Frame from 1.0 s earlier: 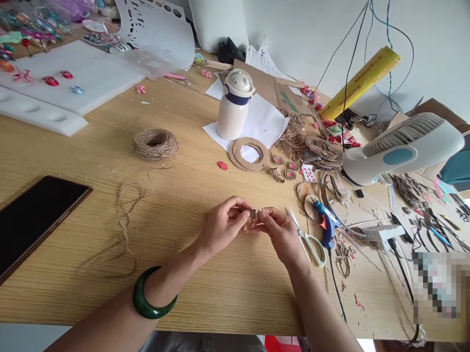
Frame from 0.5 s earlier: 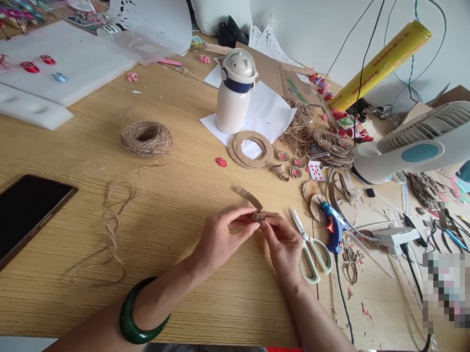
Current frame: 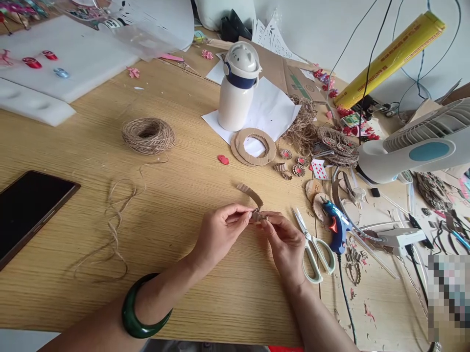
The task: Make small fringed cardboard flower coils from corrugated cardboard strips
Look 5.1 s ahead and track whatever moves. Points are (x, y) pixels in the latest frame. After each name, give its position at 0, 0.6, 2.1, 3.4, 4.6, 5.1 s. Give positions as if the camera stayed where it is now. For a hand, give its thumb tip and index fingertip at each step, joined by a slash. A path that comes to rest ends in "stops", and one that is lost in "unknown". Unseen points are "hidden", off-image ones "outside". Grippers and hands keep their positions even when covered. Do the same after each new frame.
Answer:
corrugated cardboard strip: (257, 212) (257, 213) (263, 218) (264, 228) (260, 224) (256, 217)
left hand: (255, 214)/(255, 213) (253, 212)/(254, 218) (260, 214)/(253, 219) (265, 220)/(259, 230) (262, 221)/(258, 233) (253, 219)/(260, 217)
right hand: (263, 223)/(259, 223) (261, 221)/(258, 221) (271, 216)/(268, 217) (268, 218)/(265, 231) (263, 220)/(263, 230) (259, 219)/(257, 226)

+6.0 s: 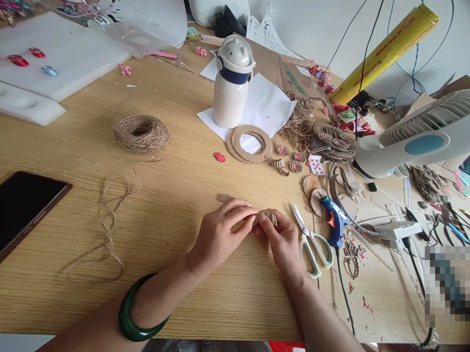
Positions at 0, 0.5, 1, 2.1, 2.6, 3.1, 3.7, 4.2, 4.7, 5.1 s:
white-handled scissors: (310, 240) (310, 240) (310, 240) (310, 240) (319, 248) (287, 265) (281, 255) (322, 244) (324, 254) (329, 256)
left hand: (251, 215)/(260, 213) (247, 215)/(250, 219) (250, 214)/(256, 212) (253, 213)/(250, 194) (251, 213)/(247, 194) (253, 213)/(249, 195) (256, 217)/(249, 190) (252, 216)/(247, 190) (256, 223)/(255, 198) (252, 219)/(255, 196)
right hand: (259, 215)/(256, 224) (254, 221)/(250, 223) (260, 218)/(257, 214) (305, 229)/(304, 225) (324, 262)/(310, 237) (307, 283)/(278, 258) (293, 258)/(269, 252) (318, 251)/(324, 236) (327, 251)/(324, 241) (256, 220)/(254, 216)

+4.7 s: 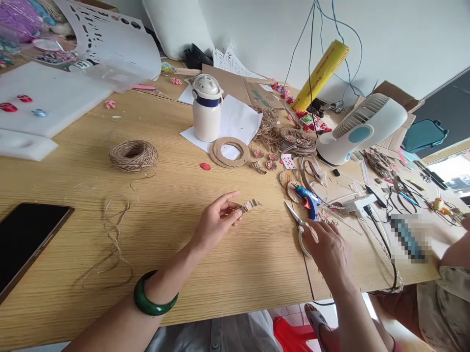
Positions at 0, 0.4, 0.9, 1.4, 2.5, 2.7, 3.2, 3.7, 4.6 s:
left hand: (242, 211)/(239, 193) (238, 209)/(238, 191) (234, 204)/(240, 192) (240, 208)/(240, 207) (242, 208)/(242, 208) (242, 208)/(240, 207) (244, 210)/(242, 209) (244, 211)/(242, 210) (237, 205)/(240, 193)
right hand: (304, 225)/(301, 220) (240, 207)/(240, 207) (242, 201)/(240, 208) (244, 201)/(242, 203) (256, 195)/(254, 201) (271, 188)/(268, 193) (336, 218)/(335, 223) (343, 220)/(337, 218) (242, 205)/(240, 207)

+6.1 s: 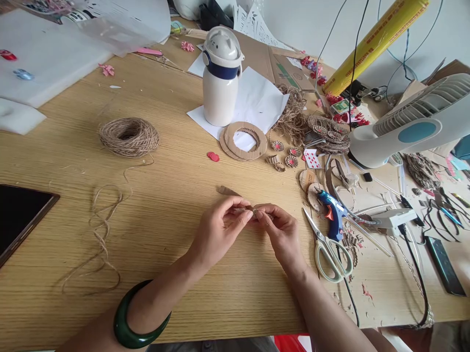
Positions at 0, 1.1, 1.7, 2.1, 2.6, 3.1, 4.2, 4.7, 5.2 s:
left hand: (250, 211)/(251, 207) (247, 213)/(253, 205) (247, 214)/(253, 213) (242, 211)/(247, 214) (248, 213)/(251, 213) (244, 211)/(248, 215) (248, 209)/(248, 214) (249, 209)/(249, 215) (248, 214)/(249, 220)
right hand: (256, 211)/(254, 213) (254, 213)/(254, 212) (253, 215)/(251, 216) (251, 215)/(248, 217) (251, 218)/(248, 219) (250, 217)/(249, 218) (255, 213)/(252, 214) (255, 213)/(254, 215) (249, 221)/(250, 226)

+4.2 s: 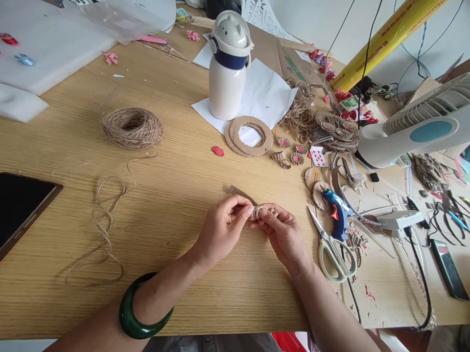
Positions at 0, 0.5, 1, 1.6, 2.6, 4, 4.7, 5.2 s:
left hand: (254, 205)/(253, 211) (255, 205)/(254, 212) (254, 210)/(255, 217) (261, 209)/(257, 217) (257, 207)/(253, 209) (252, 214)/(261, 214) (260, 215)/(261, 202) (260, 214)/(259, 208)
right hand: (261, 210)/(258, 211) (262, 210)/(259, 212) (254, 217)/(255, 223) (265, 210)/(263, 225) (263, 210)/(261, 210) (260, 210)/(253, 216) (271, 201)/(264, 210) (338, 234)/(332, 231)

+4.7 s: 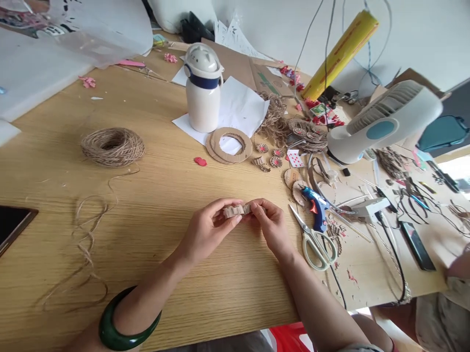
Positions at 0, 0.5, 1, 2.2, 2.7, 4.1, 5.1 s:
corrugated cardboard strip: (237, 210) (237, 207) (242, 203) (240, 207) (243, 213) (247, 218) (239, 206)
white-handled scissors: (311, 238) (311, 238) (316, 235) (279, 258) (276, 252) (349, 264) (349, 264)
left hand: (241, 215)/(243, 203) (240, 214)/(240, 209) (231, 203)/(239, 205) (237, 207)/(241, 218) (242, 214)/(246, 224) (245, 219)/(247, 223) (237, 208)/(238, 213)
right hand: (250, 202)/(246, 210) (313, 225)/(309, 223) (319, 249)/(319, 230) (282, 278)/(264, 250) (286, 266)/(259, 248) (309, 229)/(304, 213) (253, 209)/(252, 202)

